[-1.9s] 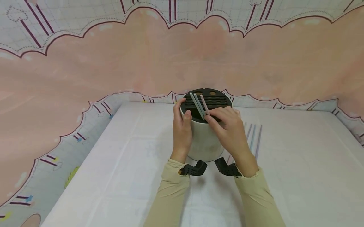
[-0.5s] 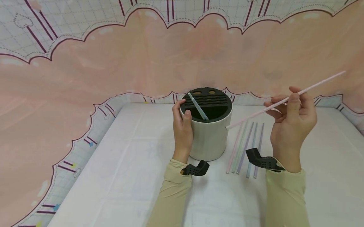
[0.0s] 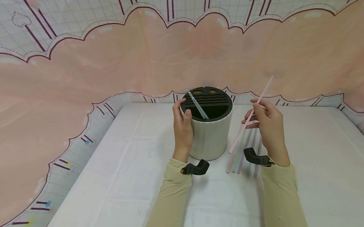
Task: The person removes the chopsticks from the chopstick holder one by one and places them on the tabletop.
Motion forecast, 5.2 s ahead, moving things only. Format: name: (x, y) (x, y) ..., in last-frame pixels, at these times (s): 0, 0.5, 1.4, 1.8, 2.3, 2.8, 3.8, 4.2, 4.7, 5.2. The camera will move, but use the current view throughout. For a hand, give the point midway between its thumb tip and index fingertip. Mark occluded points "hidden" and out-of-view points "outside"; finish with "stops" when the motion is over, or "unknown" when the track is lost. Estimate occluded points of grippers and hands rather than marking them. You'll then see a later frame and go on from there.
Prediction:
pink chopstick: (251, 114) (237, 137) (243, 151) stops
light blue chopstick: (204, 114) (204, 114) (204, 114) (204, 114) (204, 114) (204, 114) (221, 110) (245, 102) (285, 92) (265, 105)
right hand: (248, 103) (234, 119) (235, 130) (234, 130) (241, 103) (225, 104) (212, 115) (230, 105) (267, 94) (258, 99)

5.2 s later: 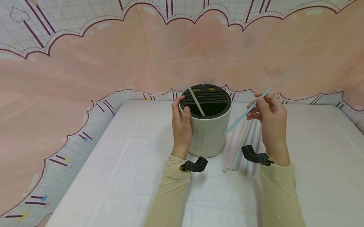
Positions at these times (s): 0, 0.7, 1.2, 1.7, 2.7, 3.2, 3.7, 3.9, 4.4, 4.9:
light blue chopstick: (255, 105) (231, 136) (233, 140) (233, 140) (238, 142) stops
light green chopstick: (202, 111) (202, 111) (202, 111) (202, 111) (202, 111) (202, 111) (202, 111) (204, 112) (209, 110) (228, 99)
right hand: (253, 97) (227, 130) (230, 135) (230, 136) (240, 107) (232, 101) (205, 112) (204, 114) (206, 115) (219, 104)

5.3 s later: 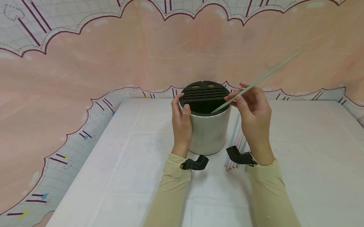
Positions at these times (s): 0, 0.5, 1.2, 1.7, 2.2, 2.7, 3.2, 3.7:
light green chopstick: (253, 84) (291, 82) (257, 96) (242, 123) (234, 131) (231, 135) (230, 135) (229, 138)
right hand: (234, 91) (274, 82) (255, 91) (237, 109) (229, 124) (224, 133) stops

